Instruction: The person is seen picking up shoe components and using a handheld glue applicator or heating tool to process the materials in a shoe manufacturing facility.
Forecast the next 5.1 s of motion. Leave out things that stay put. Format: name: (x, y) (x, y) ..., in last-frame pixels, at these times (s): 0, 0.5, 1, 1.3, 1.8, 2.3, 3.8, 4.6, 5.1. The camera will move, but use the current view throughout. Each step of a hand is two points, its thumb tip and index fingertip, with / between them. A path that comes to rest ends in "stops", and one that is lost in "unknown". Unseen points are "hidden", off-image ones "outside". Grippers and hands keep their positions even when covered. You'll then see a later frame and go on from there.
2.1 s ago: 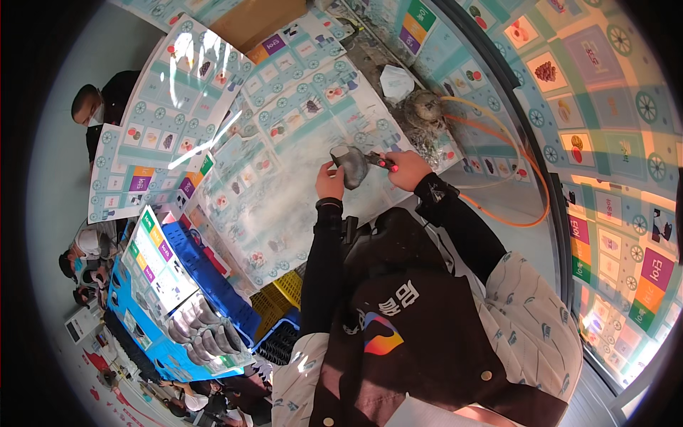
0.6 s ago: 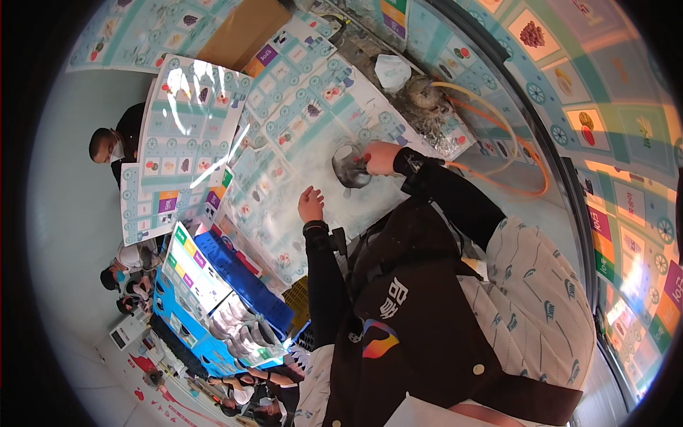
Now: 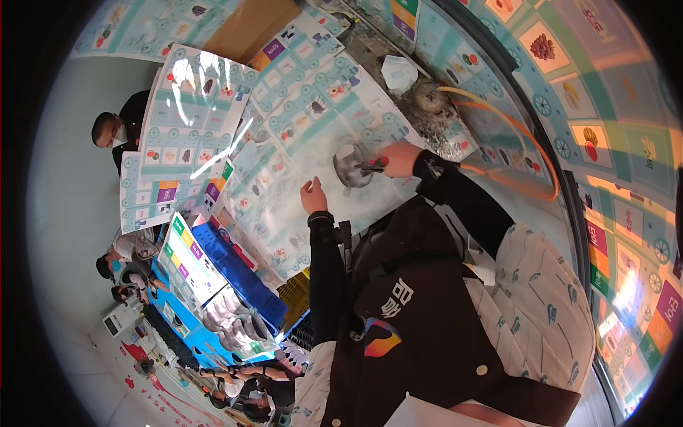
glue spray gun with red handle: (374, 164) (418, 155) stops
curved gray-black shoe piece: (352, 167) (344, 160) (237, 303) (239, 366) (241, 369) (232, 360) stops
stack of black shoe pieces with white tabs: hidden hidden hidden hidden hidden hidden (382, 326) (386, 305) (382, 307)
left hand: (315, 175)/(312, 179) (367, 160)/(323, 162) (256, 284)/(237, 297) (243, 351)/(250, 372) (243, 354)/(257, 371) (437, 332)/(445, 331) (412, 340)/(424, 335) (412, 326)/(425, 330) (413, 324)/(424, 328)
right hand: (388, 165)/(391, 164) (431, 164)/(428, 139) (415, 161)/(408, 151) (351, 201)/(342, 195) (288, 263)/(282, 261) (303, 317)/(302, 319) (394, 330)/(395, 326) (390, 307)/(394, 300) (381, 308)/(387, 303)

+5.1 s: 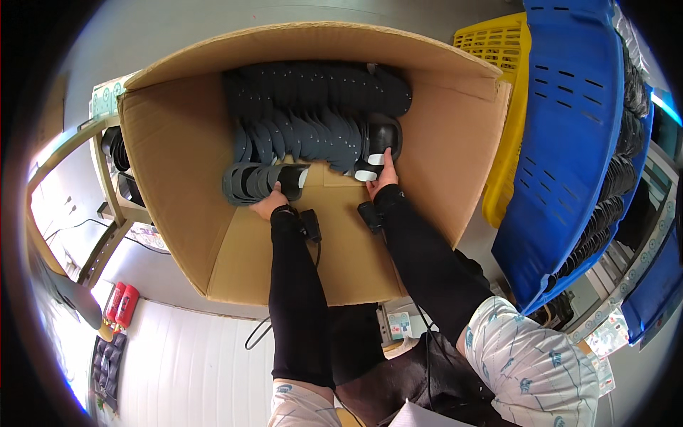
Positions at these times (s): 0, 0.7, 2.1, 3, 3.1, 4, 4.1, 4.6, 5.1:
long stack of black shoe pieces: (264, 183) (264, 185) (240, 326) (599, 385) (598, 378) (624, 300) (617, 309) (620, 302) (621, 308)
stack of black shoe pieces with white tabs: (378, 144) (378, 146) (434, 277) (598, 367) (601, 362) (627, 289) (620, 287) (625, 301) (625, 301)
curved black shoe piece with white tab: hidden hidden hidden hidden hidden hidden hidden (610, 311) (609, 340)
left hand: (276, 180)/(253, 200) (279, 182)/(259, 203) (269, 317)/(228, 306) (593, 395)/(619, 374) (596, 384)/(620, 364) (624, 297)/(636, 293) (615, 306)/(631, 299) (616, 309)/(622, 304) (613, 354)/(617, 340)
right hand: (385, 147)/(374, 157) (374, 146)/(372, 151) (447, 286)/(446, 261) (594, 369)/(597, 362) (596, 364)/(600, 358) (627, 291)/(625, 281) (621, 291)/(616, 279) (612, 313)/(612, 309) (605, 354)/(603, 346)

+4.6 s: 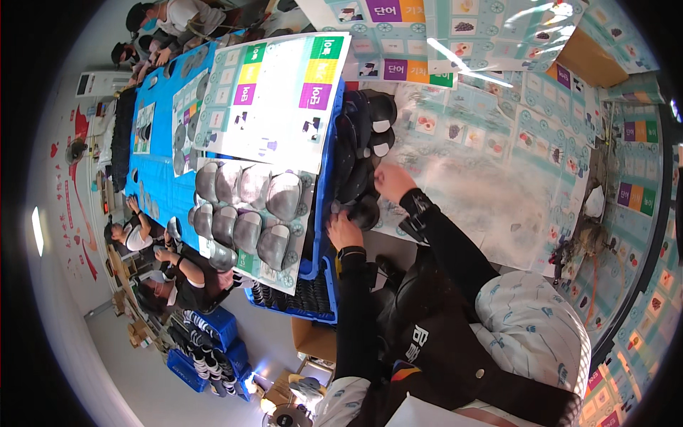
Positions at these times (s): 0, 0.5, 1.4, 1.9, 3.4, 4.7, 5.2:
glue spray gun with red handle: (560, 255) (560, 255) (560, 255) (558, 256) (558, 236) (550, 247) (552, 250)
curved black shoe piece with white tab: (364, 212) (382, 223) (474, 300) (451, 257) (536, 214) (534, 215) (544, 220)
left hand: (351, 217)/(343, 209) (370, 245)/(361, 228) (467, 305)/(457, 294) (444, 250)/(432, 251) (524, 199)/(521, 194) (517, 194)/(515, 188) (526, 200)/(521, 193)
right hand: (378, 182)/(381, 173) (397, 232)/(402, 219) (474, 310)/(480, 287) (552, 276)/(564, 263) (564, 244)/(560, 238) (556, 254)/(553, 251) (556, 259)/(552, 255)

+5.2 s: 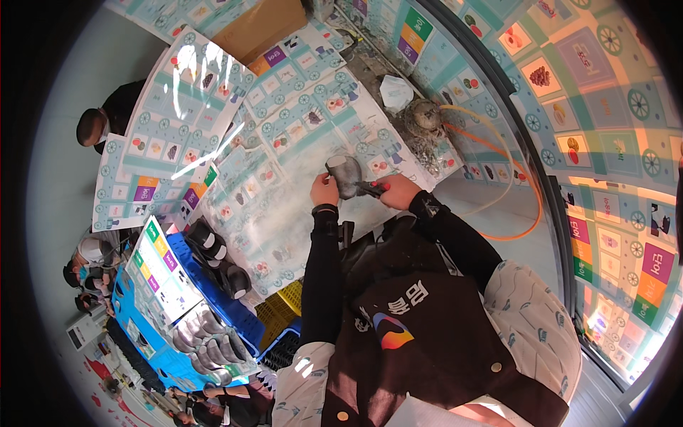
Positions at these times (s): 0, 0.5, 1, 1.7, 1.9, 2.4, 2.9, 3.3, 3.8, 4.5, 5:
glue spray gun with red handle: (372, 189) (360, 163) (364, 165) (375, 173) (399, 166) (402, 167) (411, 155) stops
curved black shoe piece with white tab: (345, 176) (345, 177) (345, 177) (345, 177) (342, 165) (326, 192) (250, 366) (241, 377) stops
left hand: (333, 173)/(328, 171) (306, 184)/(305, 181) (294, 197)/(294, 193) (312, 184)/(290, 189) (358, 167)/(308, 171) (339, 172)/(299, 168) (243, 346)/(241, 374) (231, 364)/(243, 387) (232, 365)/(248, 383) (345, 336)/(349, 332) (324, 345)/(327, 343)
right hand: (383, 192)/(381, 190) (372, 169)/(368, 167) (372, 178)/(362, 166) (386, 179)/(380, 175) (403, 174)/(401, 166) (425, 171)/(417, 157) (386, 184)/(379, 179) (337, 226)/(328, 223) (294, 247)/(286, 244) (265, 278)/(262, 276) (255, 295)/(254, 294)

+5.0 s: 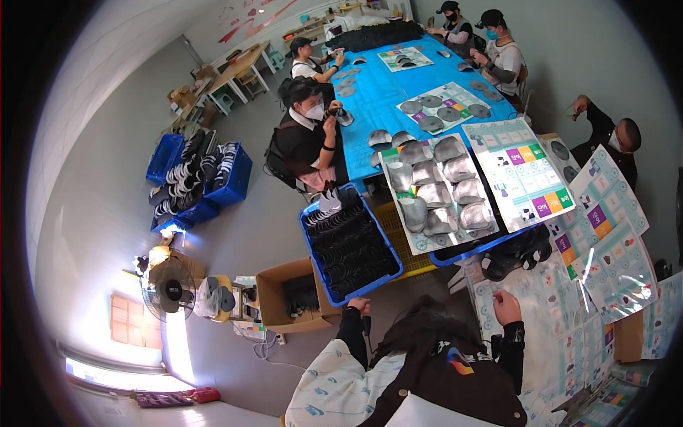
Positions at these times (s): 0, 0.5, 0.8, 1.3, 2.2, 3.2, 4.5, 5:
left hand: (370, 295)/(370, 299) (373, 303)/(372, 312) (361, 316)/(361, 321) (353, 305)/(349, 314) (350, 312)/(350, 317) (344, 294)/(344, 303) (321, 296)/(325, 290) (321, 313)/(338, 287)
right hand: (499, 297)/(498, 295) (498, 307)/(497, 305) (478, 306)/(477, 303) (480, 324)/(482, 320) (406, 332)/(409, 331) (414, 351)/(418, 351) (395, 304)/(458, 285) (414, 293)/(454, 280)

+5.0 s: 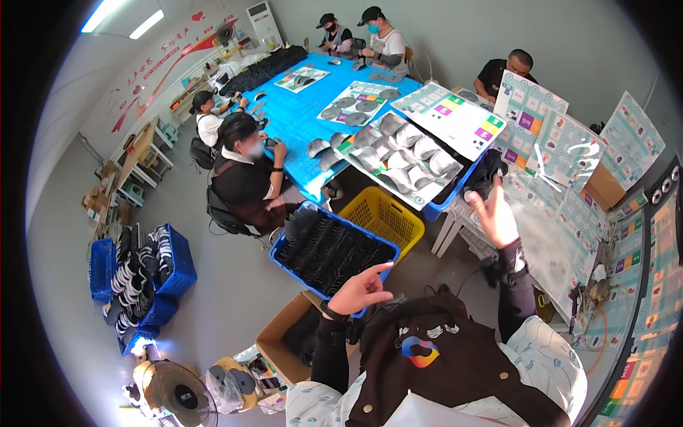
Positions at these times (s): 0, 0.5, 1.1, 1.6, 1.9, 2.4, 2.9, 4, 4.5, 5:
left hand: (389, 298)/(387, 262) (345, 310)/(344, 313) (352, 343)/(357, 344) (345, 329)/(347, 330) (353, 337)/(354, 346) (351, 331)/(353, 334) (353, 337)/(355, 341) (351, 334)/(350, 341) (350, 328)/(351, 332) (357, 292)/(355, 296)
right hand: (465, 206)/(483, 178) (448, 270)/(453, 252) (464, 318)/(467, 323) (458, 310)/(459, 315) (461, 315)/(462, 320) (460, 312)/(460, 317) (461, 315)/(460, 320) (459, 318)/(460, 324) (460, 316)/(460, 322) (468, 316)/(469, 323)

